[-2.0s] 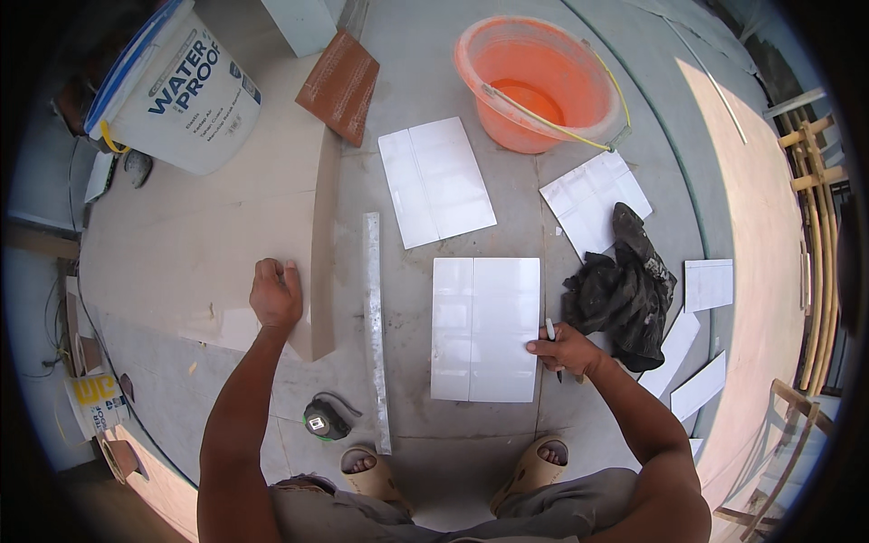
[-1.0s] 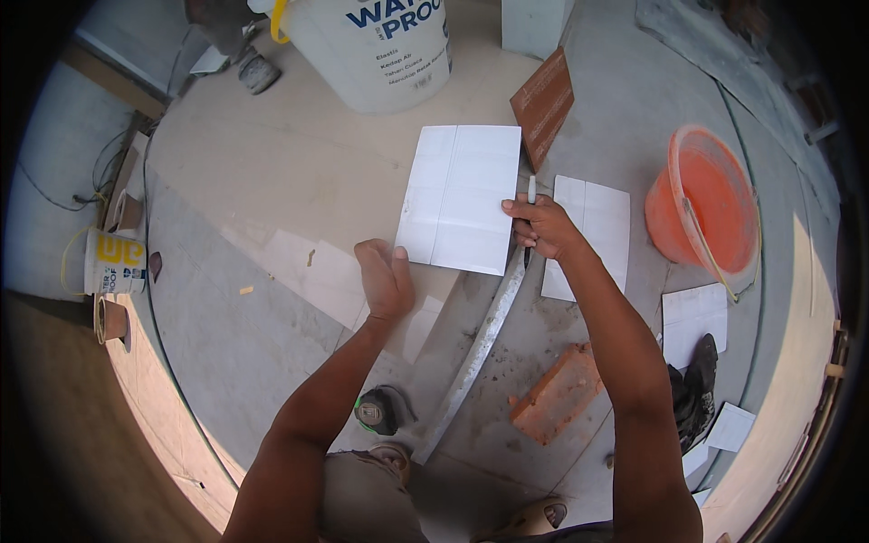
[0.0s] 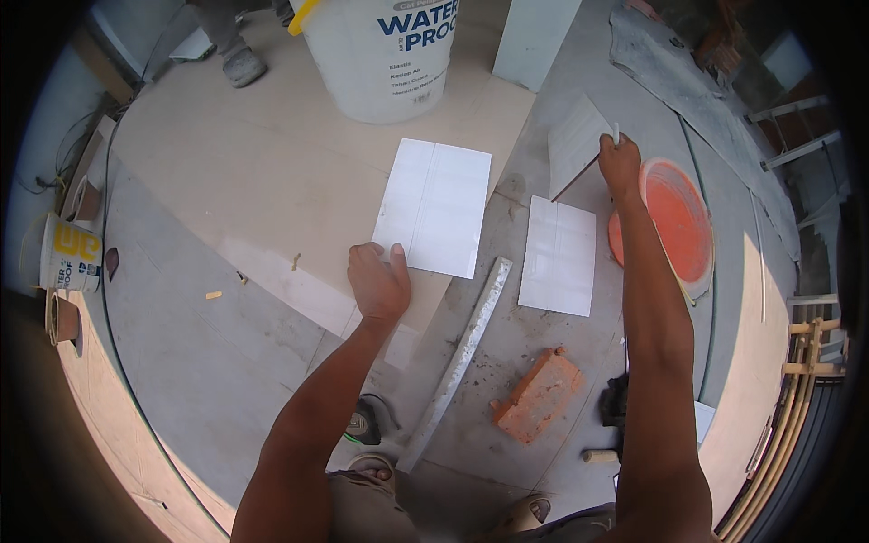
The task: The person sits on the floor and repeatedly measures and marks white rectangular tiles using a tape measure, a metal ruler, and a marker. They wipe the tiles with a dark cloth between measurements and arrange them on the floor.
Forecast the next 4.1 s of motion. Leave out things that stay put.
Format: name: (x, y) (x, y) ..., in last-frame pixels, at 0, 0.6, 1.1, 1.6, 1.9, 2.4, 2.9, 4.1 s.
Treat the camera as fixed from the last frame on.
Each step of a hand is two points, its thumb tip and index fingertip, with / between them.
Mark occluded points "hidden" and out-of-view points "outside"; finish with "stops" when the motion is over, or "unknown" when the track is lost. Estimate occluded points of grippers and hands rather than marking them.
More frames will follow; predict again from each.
white tile with brown back: (577, 144) (559, 414) (537, 408) (537, 408) (537, 408) (537, 408) (501, 437) (528, 404)
black and white marker: (616, 134) (583, 468) (610, 422) (641, 446) (712, 438) (597, 408) (504, 400) (563, 383)
dark cloth: (614, 402) (614, 402) (614, 402) (632, 385) (662, 409) (550, 386) (565, 370) (594, 371)
left hand: (397, 249)/(380, 250) (463, 329)/(446, 315) (449, 409)/(441, 391) (443, 401)/(436, 384) (445, 400)/(438, 383) (468, 403)/(456, 387) (479, 435)/(466, 430) (481, 435)/(465, 440)
right hand: (604, 137)/(608, 146) (591, 444)/(585, 449) (600, 435)/(610, 429) (643, 416)/(647, 427) (704, 425)/(706, 426) (578, 423)/(596, 388) (504, 410)/(510, 374) (572, 393)/(573, 370)

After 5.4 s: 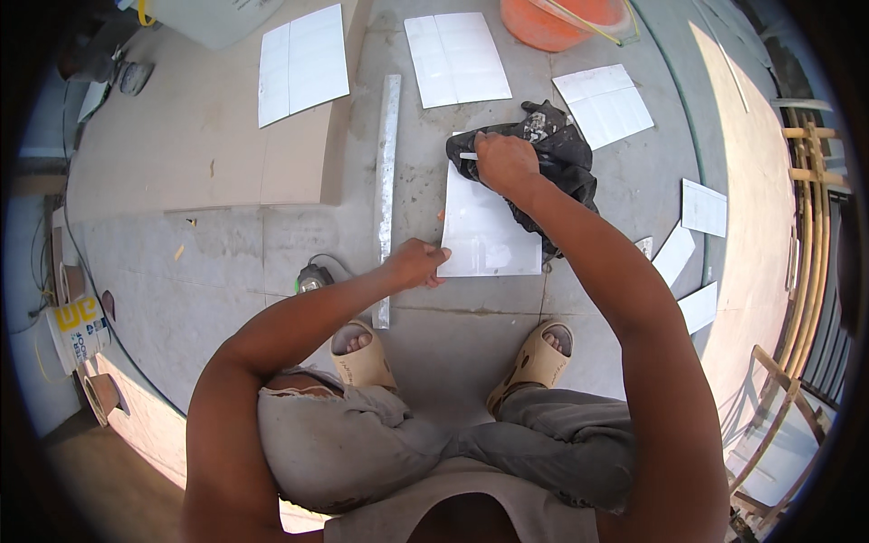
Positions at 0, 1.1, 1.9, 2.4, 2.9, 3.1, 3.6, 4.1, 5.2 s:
white tile with brown back: (487, 213) (471, 204) (471, 193) (474, 202) (477, 192) (472, 193) (477, 191) (506, 217) (506, 217)
black and white marker: (470, 156) (505, 236) (482, 291) (503, 237) (478, 292) (491, 272) (482, 290) (674, 215) (577, 251)
dark cloth: (546, 163) (543, 189) (542, 220) (556, 207) (548, 228) (550, 217) (557, 238) (637, 218) (648, 240)
left hand: (449, 250)/(433, 275) (448, 249)/(430, 274) (448, 249)/(430, 275) (452, 245)/(433, 270) (450, 247)/(432, 271) (447, 248)/(428, 272) (447, 245)/(430, 267) (397, 288)/(387, 286) (316, 327)/(319, 274)
right hand: (488, 164)/(484, 147) (520, 226)/(507, 207) (496, 275)/(479, 255) (509, 237)/(499, 222) (495, 275)/(478, 262) (498, 259)/(490, 253) (493, 275)/(492, 270) (651, 213)/(648, 206) (582, 259)/(590, 254)

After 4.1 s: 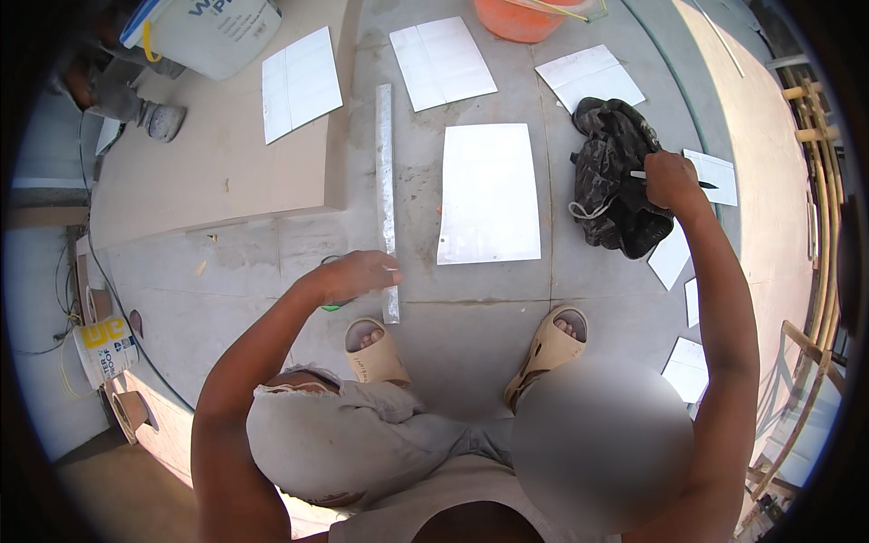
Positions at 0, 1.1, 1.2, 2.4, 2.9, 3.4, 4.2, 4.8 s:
black and white marker: (672, 179) (574, 227) (580, 231) (569, 271) (566, 262) (538, 203) (507, 235) (505, 235)
green and black tape measure: (333, 301) (330, 299) (334, 299) (365, 290) (364, 282) stops
left hand: (398, 280)/(392, 282) (329, 329)/(329, 278) (330, 329)/(335, 277) (405, 290)/(388, 286) (406, 272)/(384, 270) (406, 273)/(385, 268) (413, 268)/(391, 267) (413, 267)/(388, 267)
right hand: (647, 180)/(644, 174) (580, 234)/(588, 229) (584, 240)/(592, 235) (542, 264)/(546, 268) (545, 253)/(545, 258) (523, 189)/(522, 210) (487, 245)/(490, 249) (487, 245)/(490, 249)

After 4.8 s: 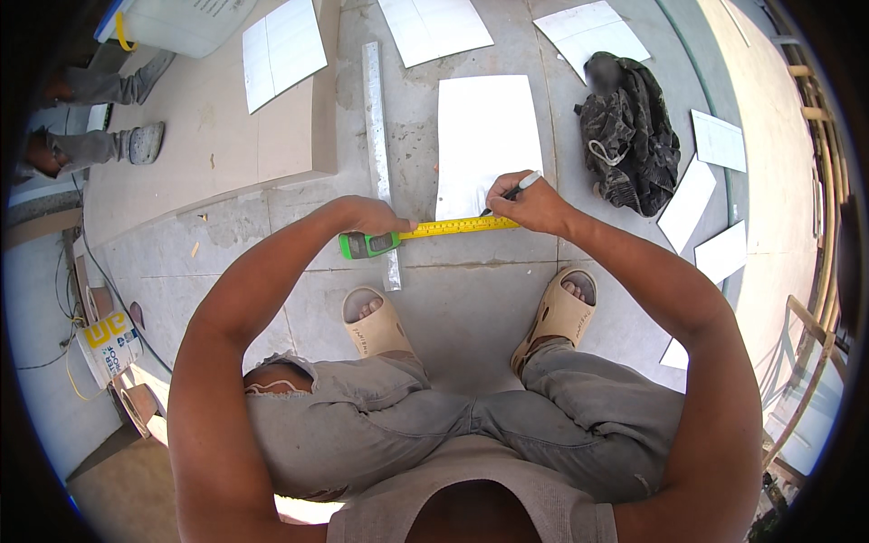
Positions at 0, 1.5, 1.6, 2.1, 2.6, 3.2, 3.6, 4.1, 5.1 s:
black and white marker: (512, 193) (556, 52) (534, 52) (499, 70) (503, 61) (499, 69) (497, 70) (540, 44) (619, 210)
green and black tape measure: (367, 243) (355, 122) (355, 121) (356, 123) (356, 119) (357, 118) (358, 119) (361, 130) (333, 261)
left hand: (415, 228)/(389, 229) (399, 103)/(372, 115) (397, 102)/(371, 114) (401, 102)/(375, 115) (401, 100)/(375, 113) (404, 99)/(377, 109) (400, 97)/(375, 109) (410, 111)/(383, 124) (390, 175)/(361, 176)
right hand: (493, 204)/(496, 208) (528, 44)/(522, 52) (505, 49)/(503, 57) (477, 73)/(479, 78) (482, 64)/(481, 69) (476, 74)/(479, 79) (475, 76)/(478, 81) (514, 41)/(513, 47) (597, 212)/(607, 236)

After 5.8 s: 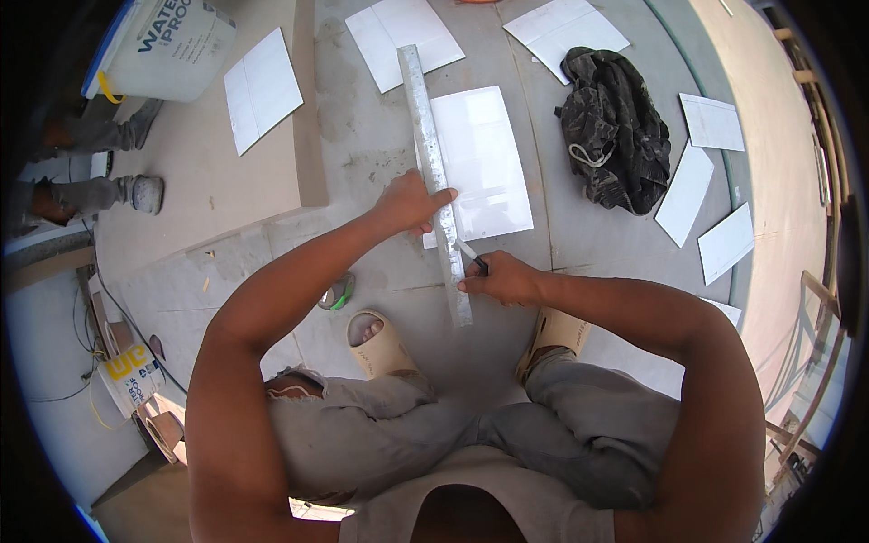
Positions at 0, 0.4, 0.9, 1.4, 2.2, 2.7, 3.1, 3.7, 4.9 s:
black and white marker: (477, 259) (486, 263) (493, 260) (488, 262) (488, 261) (492, 262) (493, 261) (491, 262) (462, 122)
left hand: (460, 196)/(426, 196) (440, 191)/(404, 133) (441, 195)/(406, 132) (442, 197)/(414, 128) (443, 202)/(421, 127) stops
right hand: (459, 287)/(474, 290) (469, 284)/(479, 291) (474, 285)/(485, 290) (473, 286)/(480, 285) (473, 286)/(480, 288) (474, 287)/(482, 290) (475, 286)/(483, 291) (475, 287)/(483, 290) (460, 131)/(462, 115)

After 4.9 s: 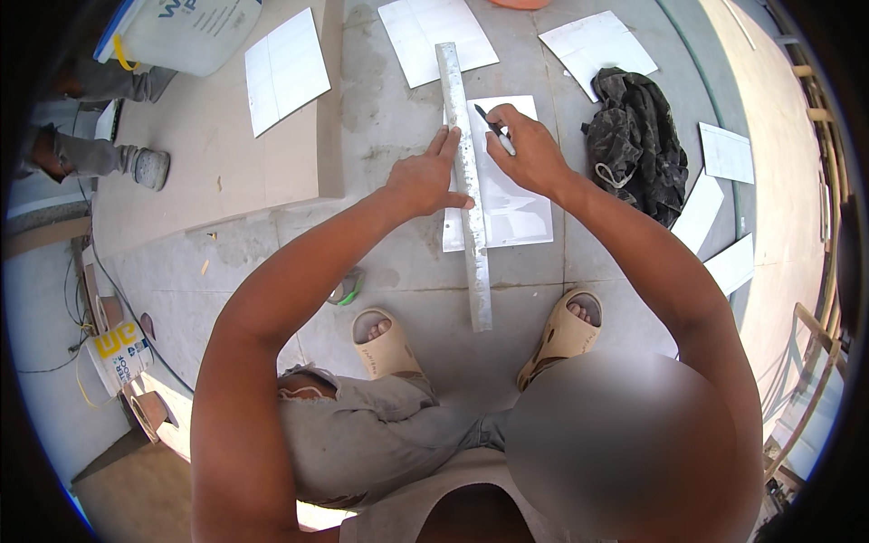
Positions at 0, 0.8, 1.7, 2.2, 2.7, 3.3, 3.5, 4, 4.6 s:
black and white marker: (494, 129) (494, 172) (531, 276) (546, 247) (510, 265) (499, 264) stops
long metal ruler: (468, 185) (467, 186) (466, 187) (421, 189) (466, 195) stops
left hand: (468, 208)/(449, 129) (468, 208)/(450, 129) (466, 199)/(448, 127) (427, 173)/(401, 133) (471, 181)/(444, 133) (457, 212)/(448, 140) stops
right hand: (491, 138)/(494, 122) (490, 182)/(495, 171) (530, 285)/(520, 272) (541, 261)/(542, 255) (489, 280)/(502, 284) (485, 278)/(492, 288) stops

